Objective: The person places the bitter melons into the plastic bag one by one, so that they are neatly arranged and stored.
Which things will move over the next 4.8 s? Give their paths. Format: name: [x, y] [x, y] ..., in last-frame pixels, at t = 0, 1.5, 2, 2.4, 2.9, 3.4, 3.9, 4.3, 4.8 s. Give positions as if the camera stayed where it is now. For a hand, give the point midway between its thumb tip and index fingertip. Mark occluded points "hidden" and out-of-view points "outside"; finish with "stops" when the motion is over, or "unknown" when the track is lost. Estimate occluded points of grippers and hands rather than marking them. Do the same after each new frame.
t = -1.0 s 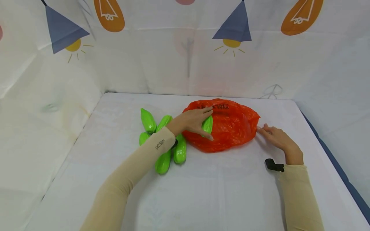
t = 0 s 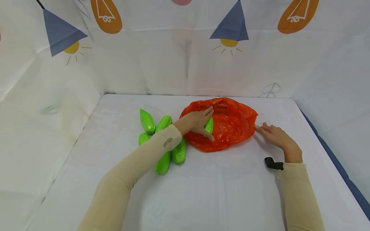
left hand: [215, 125] [214, 126] [213, 121] [208, 119] [200, 111] [177, 107] unknown

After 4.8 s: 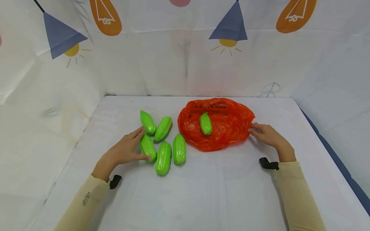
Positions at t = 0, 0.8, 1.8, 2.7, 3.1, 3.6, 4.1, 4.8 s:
green bitter melon: [148, 148] [148, 148] [149, 148] [149, 142] [150, 139] [170, 129] [191, 118] [211, 111]

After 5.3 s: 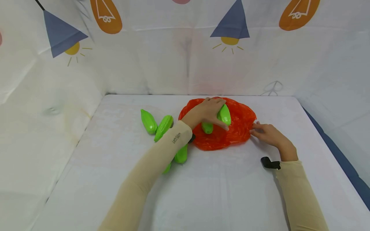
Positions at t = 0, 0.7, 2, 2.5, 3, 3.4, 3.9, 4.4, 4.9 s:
green bitter melon: [224, 114] [223, 124] hidden hidden [222, 126] stops
left hand: [229, 115] [229, 124] unknown

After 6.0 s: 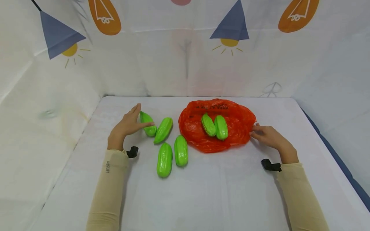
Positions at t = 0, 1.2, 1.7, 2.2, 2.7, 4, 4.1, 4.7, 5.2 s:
green bitter melon: [148, 124] [148, 122] [150, 121] [146, 117] [147, 118] [183, 106] [190, 105] [226, 114] [234, 124]
left hand: [145, 113] [147, 122] [149, 120] [146, 117] [147, 118] [186, 106] [193, 105] [231, 115] [238, 125]

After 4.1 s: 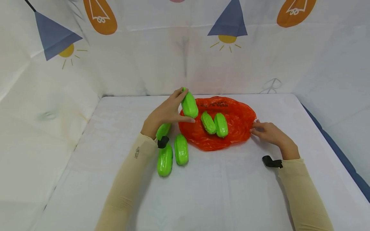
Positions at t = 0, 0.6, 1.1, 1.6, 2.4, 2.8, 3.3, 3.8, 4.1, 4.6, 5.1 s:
green bitter melon: [189, 104] [226, 112] [234, 121] [240, 127] stops
left hand: [192, 104] [231, 113] [238, 123] [243, 128] [243, 131] [244, 132] [244, 131] [245, 129] [247, 129] [243, 130] [225, 135]

